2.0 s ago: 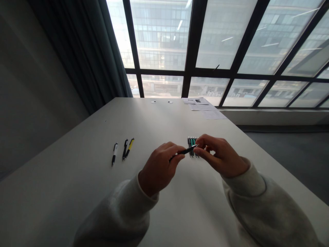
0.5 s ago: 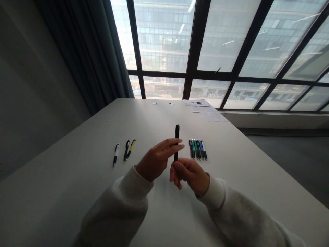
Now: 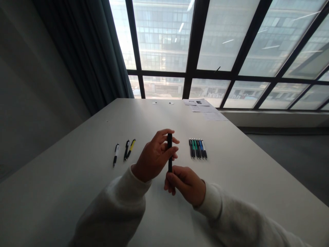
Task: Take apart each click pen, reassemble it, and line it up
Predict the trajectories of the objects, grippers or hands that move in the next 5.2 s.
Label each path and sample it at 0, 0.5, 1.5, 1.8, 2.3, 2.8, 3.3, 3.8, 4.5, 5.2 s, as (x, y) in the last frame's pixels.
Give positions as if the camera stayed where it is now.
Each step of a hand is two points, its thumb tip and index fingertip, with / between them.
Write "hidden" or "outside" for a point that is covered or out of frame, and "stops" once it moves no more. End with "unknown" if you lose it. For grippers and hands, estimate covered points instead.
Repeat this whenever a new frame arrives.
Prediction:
black click pen: (170, 154) (169, 153) (185, 149) (188, 146) (190, 143) (192, 144) (190, 148) stops
yellow click pen with black grip: (131, 148) (131, 148) (131, 148) (131, 148) (131, 148) (131, 148) (131, 148) (131, 148) (187, 134) (190, 130)
left hand: (177, 148)/(174, 132) (177, 148)/(174, 133) (186, 150)/(184, 157) (188, 147)/(187, 155) (190, 146)/(189, 151) (190, 146)/(191, 149) (167, 143)/(166, 140) (129, 154)/(129, 153) (172, 139)/(171, 133) (164, 132)/(161, 128)
right hand: (168, 173)/(167, 186) (168, 174)/(167, 186) (182, 159)/(185, 165) (186, 160)/(187, 163) (185, 161)/(186, 161) (184, 160)/(186, 159) (184, 161)/(185, 164) (184, 162)/(185, 165) (207, 134)/(205, 133) (221, 134)/(219, 129)

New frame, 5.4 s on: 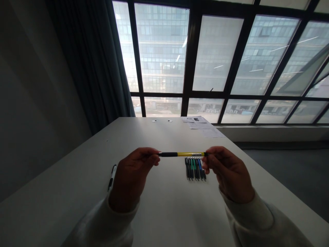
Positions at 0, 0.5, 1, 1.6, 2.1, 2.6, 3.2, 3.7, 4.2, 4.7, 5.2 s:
yellow click pen with black grip: (182, 154) (183, 156) (184, 158) (184, 160) (184, 159) (185, 158) (184, 157) (183, 155) (177, 157) (172, 168) (177, 170)
left hand: (158, 156)/(156, 152) (160, 156)/(158, 156) (160, 156)/(160, 162) (159, 155)/(159, 171) (160, 155)/(162, 162) (163, 156)/(164, 155) (162, 157)/(164, 154) (162, 156)/(164, 153) (168, 159)/(167, 152) (172, 162)/(177, 162) (182, 177)/(185, 169)
right hand: (210, 156)/(208, 152) (209, 156)/(207, 155) (209, 154)/(209, 163) (208, 153)/(210, 172) (210, 152)/(211, 173) (211, 152)/(211, 172) (209, 153)/(210, 167) (208, 153)/(208, 165) (198, 158)/(199, 165) (181, 181)/(183, 188) (196, 167)/(198, 181)

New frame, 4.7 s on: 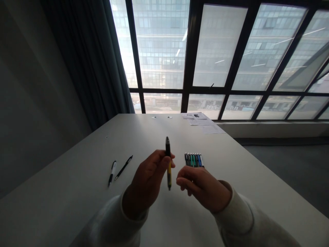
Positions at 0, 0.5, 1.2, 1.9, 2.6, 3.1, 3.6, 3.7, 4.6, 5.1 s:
yellow click pen with black grip: (169, 165) (174, 167) (176, 168) (177, 169) (175, 168) (171, 169) stops
left hand: (168, 158)/(174, 158) (179, 173)/(182, 165) (180, 172)/(180, 166) (181, 174)/(181, 167) (178, 173)/(178, 166) (179, 173)/(169, 175) (180, 172)/(165, 179) (180, 172)/(166, 179) (180, 174)/(167, 182) (180, 173)/(167, 182)
right hand: (178, 177)/(180, 183) (193, 164)/(195, 177) (192, 163)/(191, 177) (189, 167)/(188, 172) (191, 168)/(190, 167) (190, 169)/(188, 163) (190, 170)/(188, 162) (190, 168)/(189, 165) (191, 169)/(189, 166) (194, 170)/(192, 162)

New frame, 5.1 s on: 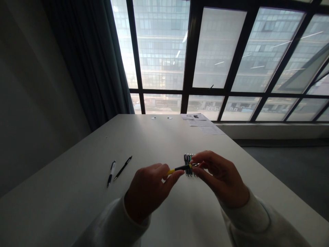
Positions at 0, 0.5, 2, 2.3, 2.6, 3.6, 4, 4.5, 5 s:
yellow click pen with black grip: (171, 172) (171, 169) (185, 177) (186, 176) (180, 181) (180, 184) (190, 191) (193, 194) (191, 189)
silver pen tip cone: (195, 165) (198, 162) (191, 163) (191, 161) (197, 160) (196, 191) stops
small pen spring: hidden hidden hidden hidden hidden hidden hidden (206, 186) (200, 195)
left hand: (181, 173)/(168, 183) (179, 170)/(166, 180) (185, 171)/(184, 192) (184, 171)/(183, 192) (181, 171)/(181, 191) (181, 174)/(179, 193) (191, 185)/(186, 206) (194, 189)/(188, 209) (192, 185)/(186, 204)
right hand: (195, 171)/(193, 163) (197, 167)/(195, 158) (195, 165)/(190, 162) (197, 163)/(192, 158) (197, 166)/(196, 162) (196, 195)/(195, 191) (199, 190)/(197, 185) (210, 181)/(208, 180) (199, 195)/(201, 194)

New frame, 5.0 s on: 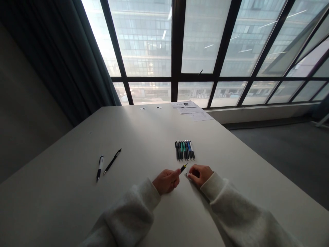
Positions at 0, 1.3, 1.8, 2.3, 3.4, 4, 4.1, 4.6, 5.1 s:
yellow click pen with black grip: (179, 172) (179, 172) (182, 176) (182, 176) (174, 179) (174, 178) (173, 176) (170, 193) (171, 191)
thin ink refill: hidden hidden hidden (192, 168) (198, 184) (199, 185) (199, 183) stops
left hand: (180, 168)/(175, 186) (179, 167)/(175, 185) (182, 171)/(177, 189) (184, 173)/(178, 190) (180, 168)/(182, 177) (179, 168)/(179, 178) (178, 169)/(176, 180) (173, 180)/(166, 191) (174, 179)/(166, 192)
right hand: (188, 176)/(190, 175) (190, 186)/(189, 179) (190, 174)/(189, 168) (198, 163)/(197, 163) (193, 172)/(194, 171) (192, 171)/(194, 172) (192, 169)/(195, 171) stops

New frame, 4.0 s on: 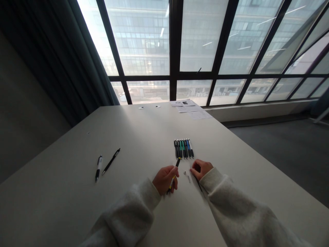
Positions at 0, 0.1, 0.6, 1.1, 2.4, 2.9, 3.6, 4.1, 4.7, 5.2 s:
yellow click pen with black grip: (173, 177) (172, 174) (169, 192) (170, 190) (169, 188) (168, 189) (168, 191) (168, 192) (167, 185) (172, 191)
thin ink refill: (198, 183) (198, 181) (197, 179) (197, 180) (197, 180) (196, 180) (197, 176) (199, 174) (202, 170) (192, 166)
left hand: (178, 166)/(178, 176) (177, 168)/(175, 178) (173, 179)/(166, 190) (173, 177)/(166, 190) (158, 186)/(148, 196) (169, 220)/(171, 182) (168, 213)/(171, 186) (172, 181)/(165, 182) (168, 172)/(170, 174) (173, 182)/(178, 183)
right hand: (191, 169)/(194, 170) (191, 167)/(194, 169) (192, 164)/(195, 167) (192, 165)/(195, 167) (192, 166)/(196, 168) (195, 183)/(201, 180) (200, 180)/(201, 181) unknown

